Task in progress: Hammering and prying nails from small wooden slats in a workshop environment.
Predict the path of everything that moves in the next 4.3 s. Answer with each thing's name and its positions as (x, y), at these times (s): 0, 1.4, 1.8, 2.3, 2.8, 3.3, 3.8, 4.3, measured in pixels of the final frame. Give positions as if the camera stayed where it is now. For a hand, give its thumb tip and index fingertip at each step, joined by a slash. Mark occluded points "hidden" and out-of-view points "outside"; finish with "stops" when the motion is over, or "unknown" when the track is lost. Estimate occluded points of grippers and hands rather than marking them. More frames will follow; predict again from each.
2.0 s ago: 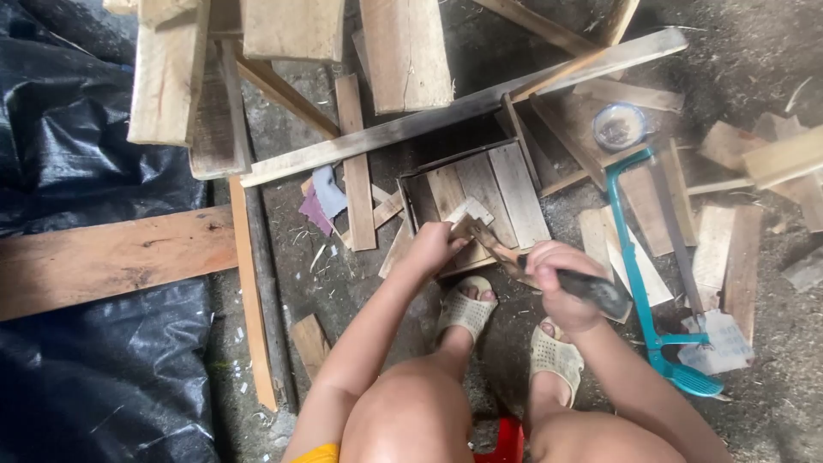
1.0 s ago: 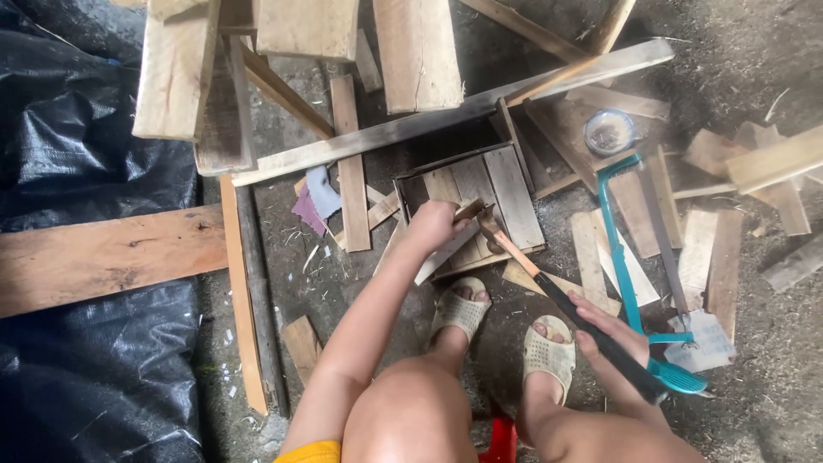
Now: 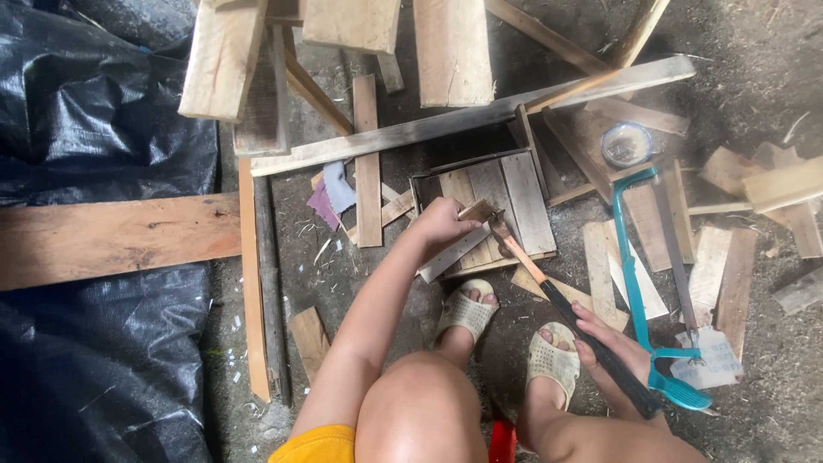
claw hammer with black grip: (561, 301) (565, 302) (564, 311) stops
brown wooden slat: (472, 213) (470, 226) (473, 230) (477, 234) (479, 232) (478, 232) (476, 229) (469, 231)
pale whitish wooden slat: (453, 253) (470, 232) (468, 218) stops
left hand: (477, 227)/(456, 230) (466, 239)/(467, 236) (474, 240)/(481, 237) (464, 247)/(467, 230) (465, 243)/(464, 236) stops
right hand: (573, 348)/(577, 326) (586, 348)/(587, 323) (583, 361)/(583, 338) (573, 365)/(576, 344) stops

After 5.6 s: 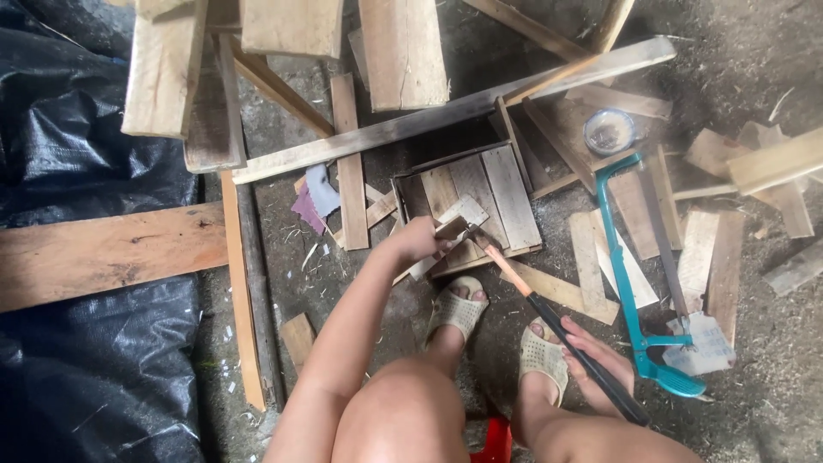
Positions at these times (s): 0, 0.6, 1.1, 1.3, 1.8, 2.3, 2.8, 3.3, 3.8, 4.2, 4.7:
claw hammer with black grip: (547, 315) (548, 311) (549, 313) (548, 311) (550, 314) (555, 309) (568, 321) (552, 334) (545, 329) (572, 311) (689, 209)
brown wooden slat: (446, 230) (462, 228) (459, 228) (460, 226) (461, 233) (470, 241) (480, 255) (470, 266) (424, 229) (426, 235) (424, 261)
left hand: (445, 249)/(443, 248) (460, 240)/(464, 239) (443, 241)/(455, 219) (456, 238)/(456, 226) (446, 244)/(453, 235) (491, 255)/(473, 225) (482, 278)/(479, 232) (466, 284)/(463, 269) (421, 249)/(429, 256) (421, 253)/(431, 265) (420, 257)/(437, 271)
right hand: (563, 360)/(567, 341) (562, 355)/(568, 337) (562, 354)/(567, 339) (563, 356)/(567, 336) (601, 343)/(574, 321) (569, 336)/(560, 316) (588, 355)/(586, 342) (572, 369)/(569, 363) (559, 364)/(553, 362) (581, 345)/(580, 351) (699, 239)/(715, 245)

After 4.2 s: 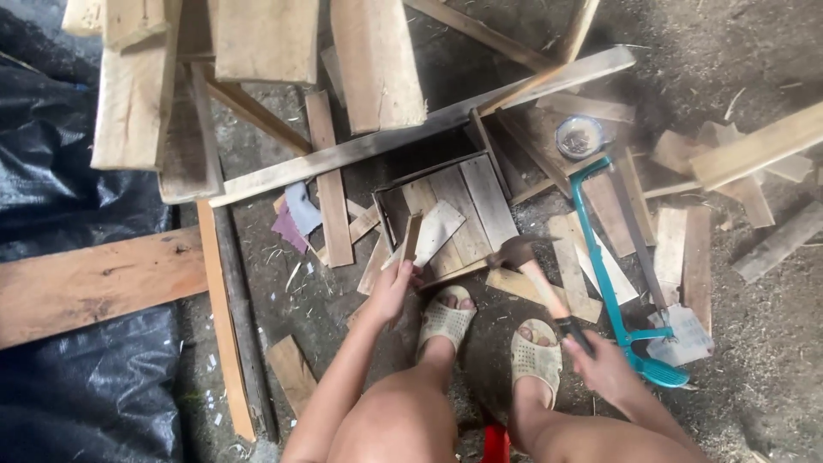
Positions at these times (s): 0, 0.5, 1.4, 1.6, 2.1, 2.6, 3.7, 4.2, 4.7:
claw hammer with black grip: (557, 310) (658, 206) (679, 171) (685, 171) (686, 155) (671, 160) (648, 256) (577, 316) (598, 326)
brown wooden slat: (410, 244) (410, 270) (395, 275) (397, 274) (400, 276) (399, 278) (409, 279) (395, 269) (388, 270)
left hand: (406, 263)/(417, 274) (406, 267)/(423, 280) (381, 254)/(412, 258) (384, 254)/(413, 258) (390, 256)/(415, 260) (395, 261)/(415, 261) (401, 265)/(399, 290) (391, 266)/(390, 259) (368, 250)/(384, 267)
right hand: (568, 343)/(567, 349) (670, 233)/(685, 238) (697, 195)/(711, 195) (690, 201)/(725, 192) (718, 171)/(731, 158) (675, 185)/(710, 179) (626, 291)/(621, 289) (570, 359)/(572, 360) (588, 357)/(589, 362)

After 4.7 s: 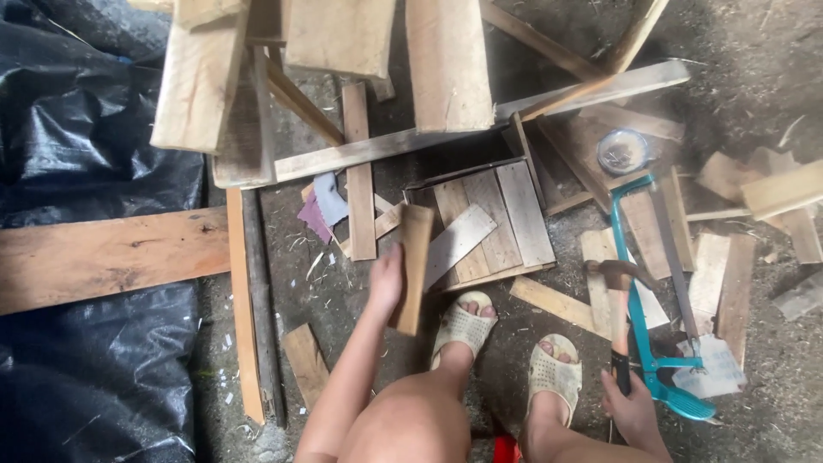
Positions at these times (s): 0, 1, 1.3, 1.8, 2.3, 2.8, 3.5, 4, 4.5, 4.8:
claw hammer with black grip: (620, 347) (736, 384) (735, 386) (728, 388) (733, 389) (734, 385) (737, 388) (736, 385) (738, 385) (743, 385)
brown wooden slat: (411, 268) (398, 253) (453, 243) (454, 239) (394, 250) (385, 263) (381, 274) (429, 245) (489, 245) (496, 242)
pale whitish wooden slat: (455, 243) (455, 243) (480, 219) (479, 224) (413, 219) (408, 243) (404, 269) stops
left hand: (394, 246)/(407, 264) (408, 261)/(391, 244) (457, 269)/(427, 245) (459, 272)/(433, 225) (410, 276)/(370, 243) (401, 283)/(361, 256) (399, 284)/(363, 265) (437, 275)/(415, 236) (488, 269)/(485, 226) (505, 274)/(498, 232)
right hand: (606, 377)/(606, 383) (707, 402)/(735, 423) (704, 404)/(727, 424) (697, 397)/(722, 423) (699, 398)/(717, 423) (701, 396)/(720, 417) (705, 400)/(723, 420) (703, 398)/(722, 419) (706, 399)/(719, 417) (713, 398)/(737, 399)

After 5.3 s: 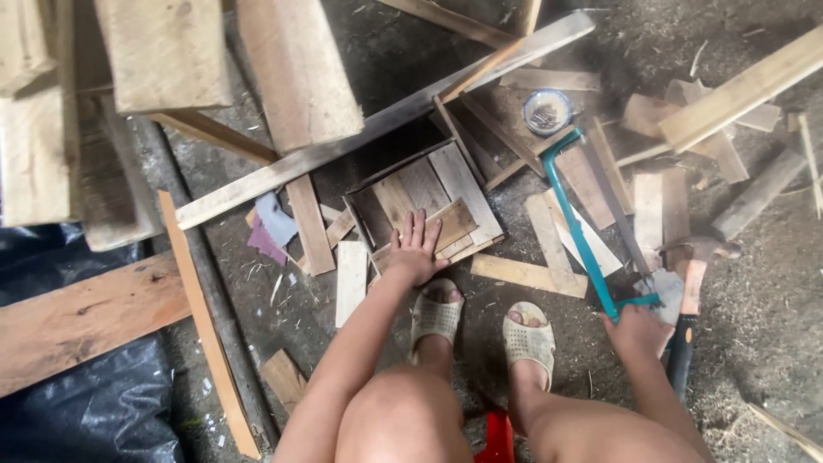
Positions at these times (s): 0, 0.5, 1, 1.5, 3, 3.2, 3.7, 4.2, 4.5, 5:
teal hacksaw: (585, 250) (598, 244) (637, 232) (536, 226) (528, 221) (529, 221) (527, 222) (517, 227) stops
brown wooden slat: (437, 230) (437, 230) (437, 230) (437, 230) (435, 280) (434, 280) (387, 253) (374, 269) (366, 268) (334, 281)
left hand: (448, 260)/(437, 222) (446, 258)/(436, 222) (446, 260)/(436, 223) (445, 258)/(435, 221) (451, 284)/(424, 264) (448, 280)/(425, 265) (424, 254)/(375, 222) (366, 232)/(387, 241) (361, 230)/(390, 245) (347, 242)/(352, 245)
right hand: (603, 317)/(626, 320) (619, 318)/(637, 330) (662, 324)/(653, 330) (584, 323)/(580, 336) (572, 321)/(570, 332) (571, 320)/(570, 332) (570, 320)/(568, 333) (564, 321)/(562, 335) stops

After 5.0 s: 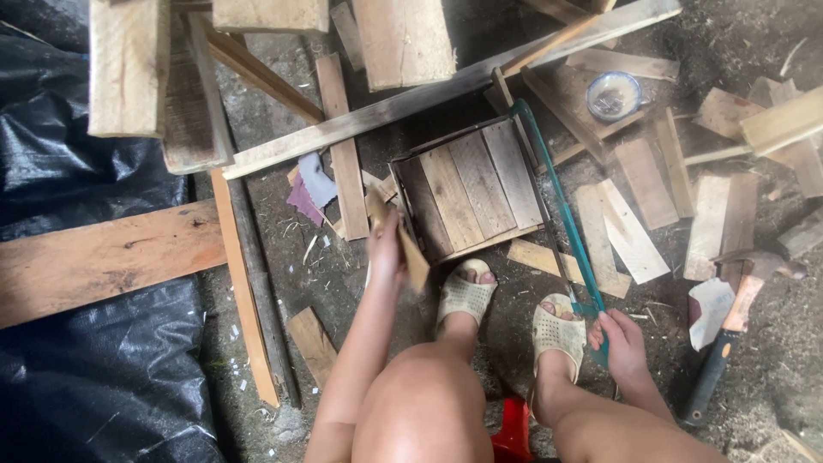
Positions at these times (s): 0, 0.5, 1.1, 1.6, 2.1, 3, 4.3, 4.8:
teal hacksaw: (566, 216) (574, 228) (575, 217) (576, 218) (573, 217) (570, 217) (568, 217) (586, 229)
brown wooden slat: (400, 240) (337, 260) (317, 252) (306, 265) stops
pale whitish wooden slat: (369, 273) (369, 273) (379, 248) (369, 248) (345, 255) (381, 258) (335, 265) (343, 276)
left hand: (394, 212)/(395, 217) (368, 270)/(328, 261) (400, 269)/(368, 238) (377, 262)/(373, 246) (345, 268)/(339, 261) (380, 261)/(393, 251) (349, 275)/(333, 271) (398, 263)/(379, 242)
right hand: (603, 317)/(601, 329) (608, 317)/(605, 326) (613, 316)/(611, 326) (613, 317)/(612, 328) (613, 313)/(611, 323) (610, 314)/(608, 325) (606, 316)/(605, 326) (629, 342)/(625, 350)

